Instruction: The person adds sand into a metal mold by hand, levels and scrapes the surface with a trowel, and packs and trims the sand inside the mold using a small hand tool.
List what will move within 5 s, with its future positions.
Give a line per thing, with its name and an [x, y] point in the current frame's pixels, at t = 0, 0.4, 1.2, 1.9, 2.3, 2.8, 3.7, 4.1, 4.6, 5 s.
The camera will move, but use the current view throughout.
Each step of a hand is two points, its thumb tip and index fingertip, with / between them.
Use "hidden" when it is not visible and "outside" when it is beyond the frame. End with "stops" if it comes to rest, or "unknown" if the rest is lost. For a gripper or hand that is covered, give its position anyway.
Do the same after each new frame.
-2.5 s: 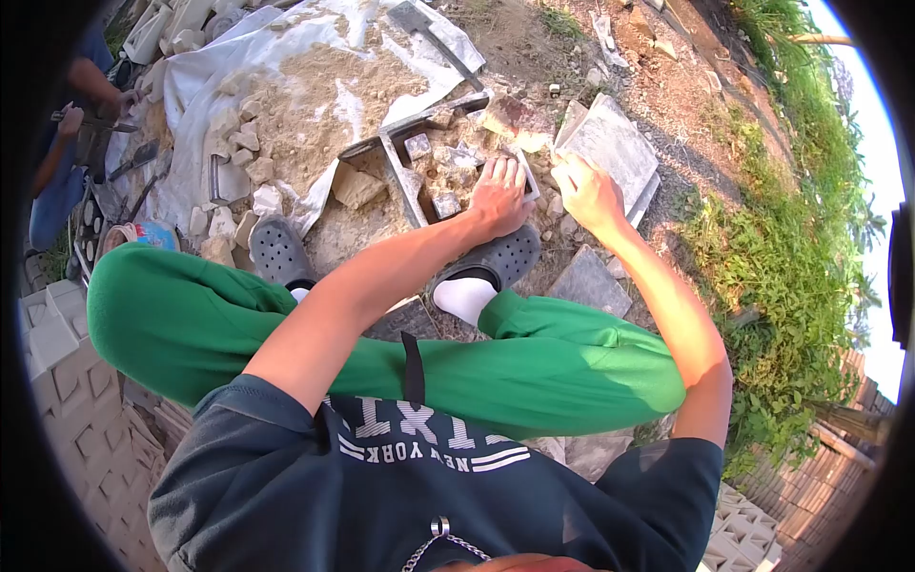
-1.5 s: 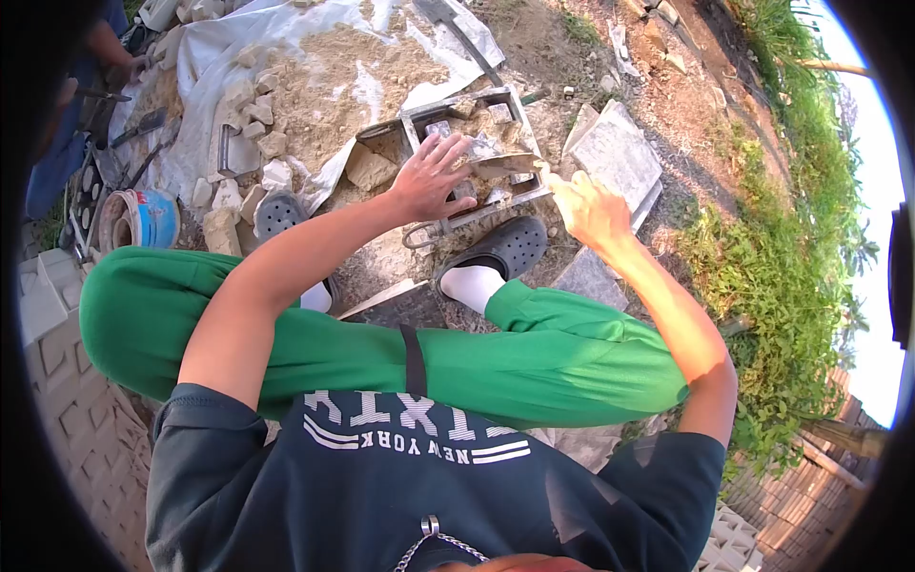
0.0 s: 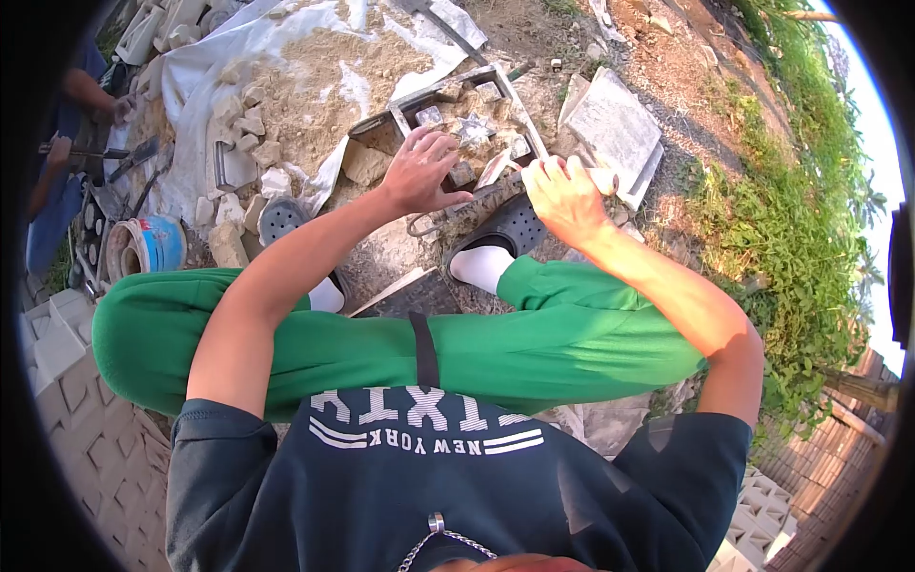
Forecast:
small hand trowel with wooden handle: [512, 166] [557, 123] [565, 129] [577, 119] [577, 116] [577, 113] [576, 118] [571, 116] stops
left hand: [467, 200]/[452, 158] [489, 223]/[480, 172] [497, 227]/[479, 184] [542, 197]/[507, 175] [525, 192]/[499, 147] [546, 199]/[515, 173] [544, 191]/[500, 172] [545, 197]/[521, 164] [541, 186]/[520, 161] [474, 160]/[450, 115]
right hand: [540, 191]/[539, 167] [587, 161]/[588, 148] [593, 166]/[591, 150] [603, 158]/[600, 138] [605, 156]/[601, 137] [607, 155]/[603, 137] [608, 161]/[600, 138] [607, 158]/[596, 134] stops

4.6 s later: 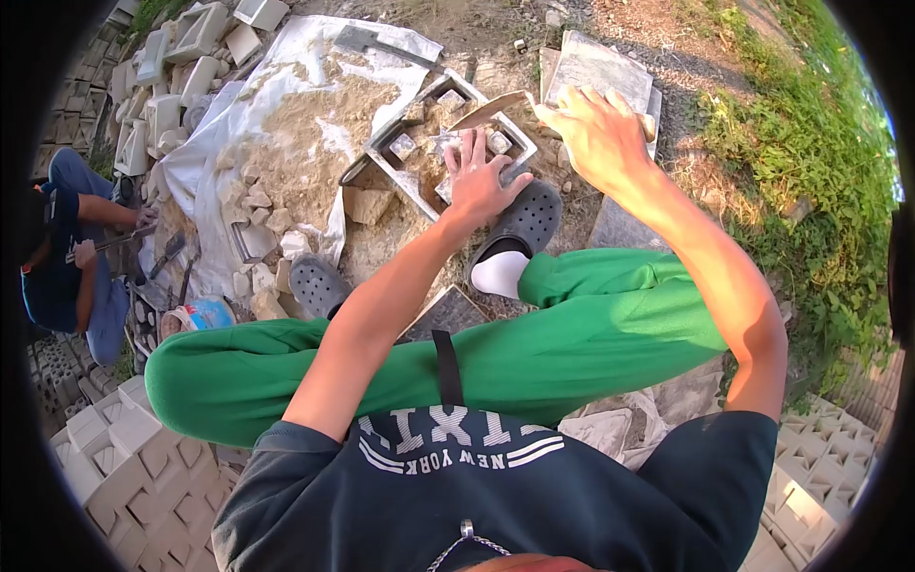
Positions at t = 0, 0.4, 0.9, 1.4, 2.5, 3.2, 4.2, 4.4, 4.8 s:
small hand trowel with wooden handle: [512, 99] [506, 104] [502, 113] [501, 115] [505, 119] [502, 121] [454, 106] [380, 107] [339, 71]
left hand: [527, 178]/[500, 158] [449, 175]/[414, 139] [433, 190]/[407, 171] [431, 196]/[417, 169] [446, 197]/[423, 184] [417, 159]/[415, 142] [404, 125]/[398, 126] [322, 142]/[321, 148] [333, 212]/[323, 204]
right hand: [565, 130]/[547, 114] [567, 128]/[540, 112] [567, 135]/[543, 124] [562, 132]/[540, 124] [569, 136]/[544, 125] [565, 139]/[544, 132] [508, 124]/[500, 108] [426, 114]/[421, 97] [352, 80]/[360, 71]

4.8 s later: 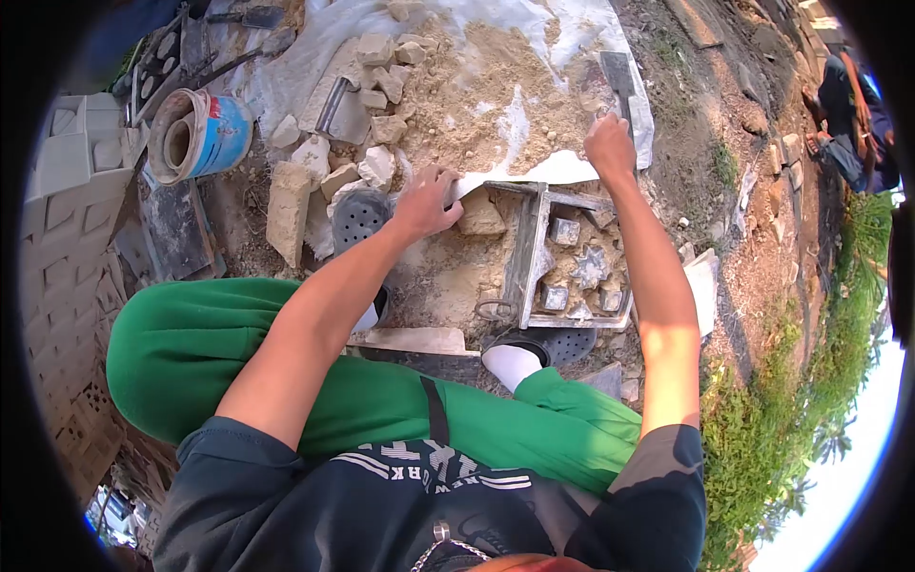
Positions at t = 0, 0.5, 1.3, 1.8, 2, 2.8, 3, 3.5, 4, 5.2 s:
small hand trowel with wooden handle: [598, 100] [554, 58] [457, 151] [458, 159] [469, 172] [469, 117] [457, 123] [480, 95] [499, 95] [477, 102]
rectangular plastering float with handle: [340, 103] [340, 103] [340, 103] [340, 103] [340, 103] [340, 103] [334, 93] [316, 97] [271, 83] [299, 95]
left hand: [454, 197]/[452, 177] [462, 193]/[461, 183] [410, 150]/[408, 151] [399, 133]/[416, 144] [394, 122]/[413, 135] [384, 92]/[380, 93] [363, 77]/[347, 76] [331, 80]/[312, 90] [278, 75]/[258, 85] [394, 95]/[411, 66]
right hand: [598, 125]/[607, 123] [557, 90]/[564, 88] [483, 152]/[484, 148] [489, 146]/[490, 153] [490, 155]/[496, 158] [495, 118]/[500, 121] [477, 127]/[485, 131] [504, 108]/[509, 114] [511, 111]/[527, 115] [490, 114]/[503, 121]

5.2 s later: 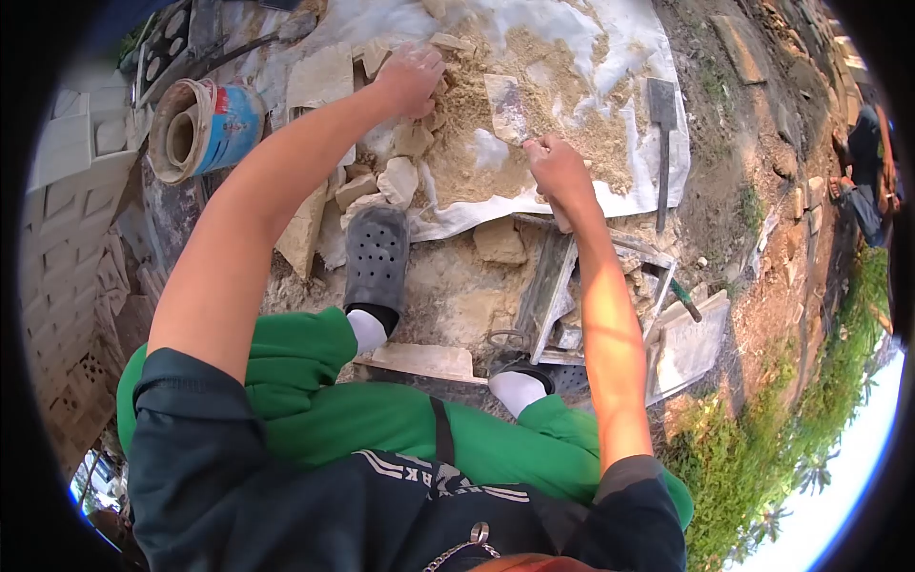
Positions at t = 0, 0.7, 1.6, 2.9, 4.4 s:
small hand trowel with wooden handle: [515, 126] [483, 133] [457, 130] [430, 112] [613, 316]
left hand: [423, 103]/[444, 72] [433, 133]/[431, 110] [418, 160]/[407, 132] [446, 138]/[428, 141] [592, 343]/[575, 319]
right hand: [529, 143]/[540, 149] [497, 134]/[488, 154] [472, 143]/[471, 158] [548, 112]/[581, 106] [657, 308]/[654, 288]

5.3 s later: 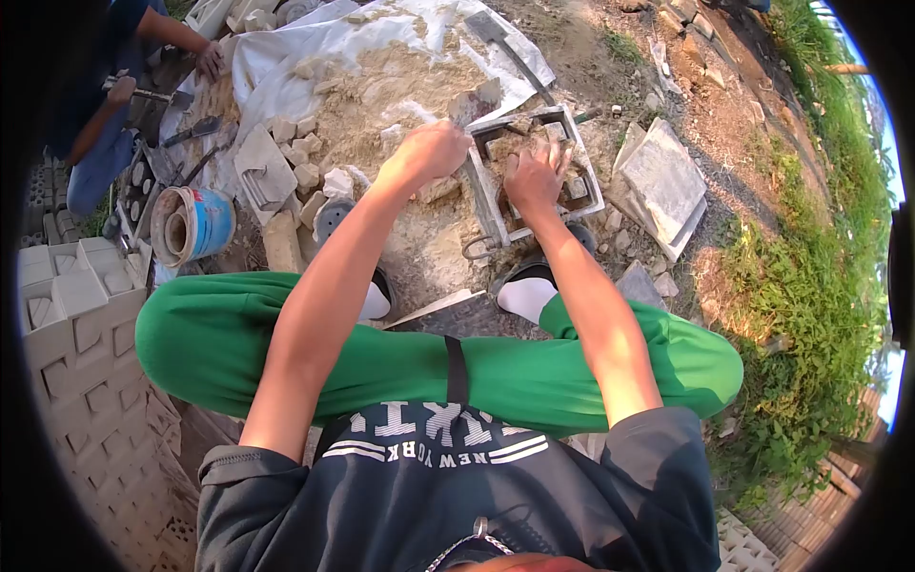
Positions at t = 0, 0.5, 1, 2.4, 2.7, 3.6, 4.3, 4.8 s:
small hand trowel with wooden handle: [469, 110] [468, 112] [465, 110] [301, 136] [320, 135] [327, 131] [344, 128] [357, 100]
left hand: [467, 138]/[449, 135] [467, 140]/[448, 142] [461, 137]/[448, 142] [326, 142]/[317, 156] [343, 143]/[332, 155] [350, 138]/[342, 149] [363, 133]/[368, 145] [371, 115]/[378, 129]
right hand: [516, 157]/[522, 153] [497, 175]/[498, 172] [478, 173]/[485, 141] [331, 134]/[330, 128] [389, 83]/[394, 72] [358, 109]/[347, 102] [354, 106]/[350, 99] [383, 72]/[363, 71]

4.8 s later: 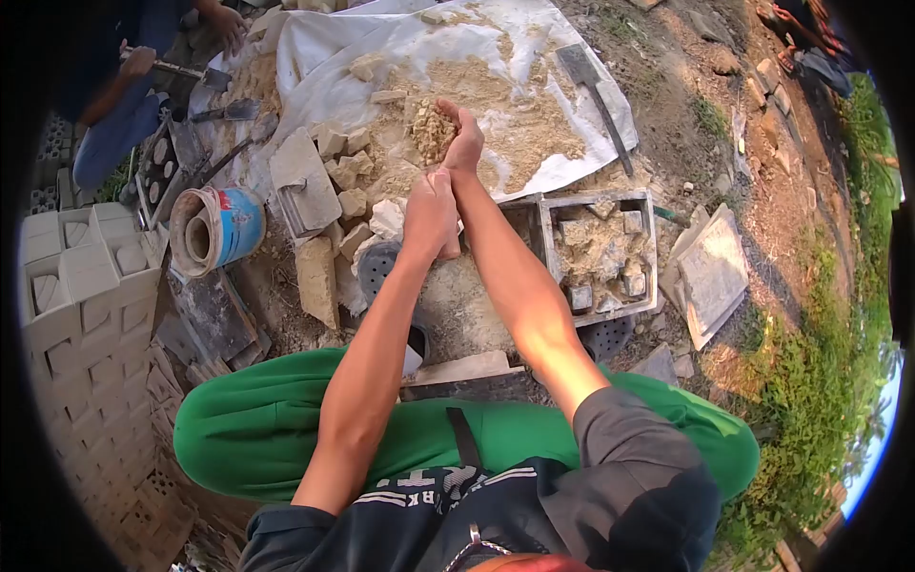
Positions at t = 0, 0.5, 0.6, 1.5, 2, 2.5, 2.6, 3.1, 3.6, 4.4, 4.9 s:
small hand trowel with wooden handle: [429, 146] [598, 246] [606, 253] [598, 229] [599, 232] [595, 226] [590, 222] [585, 212] [582, 207] [582, 210] [574, 200]
left hand: [444, 172]/[448, 186] [594, 289]/[577, 269] [597, 295]/[583, 275] [587, 272]/[567, 252] [584, 268]/[568, 258] [586, 265]/[564, 250] [582, 261]/[561, 246] [576, 259]/[559, 248] [574, 251]/[554, 250] [583, 254]/[558, 239] [568, 238]/[544, 226]
right hand: [463, 111]/[438, 103] [647, 234]/[636, 216] [652, 237]/[643, 222] [619, 240]/[626, 242] [626, 267]/[626, 274] [623, 292]/[622, 289] [622, 286]/[625, 284] [623, 233]/[624, 225] [610, 233]/[617, 223] [597, 300]/[583, 283] [608, 305]/[599, 289]

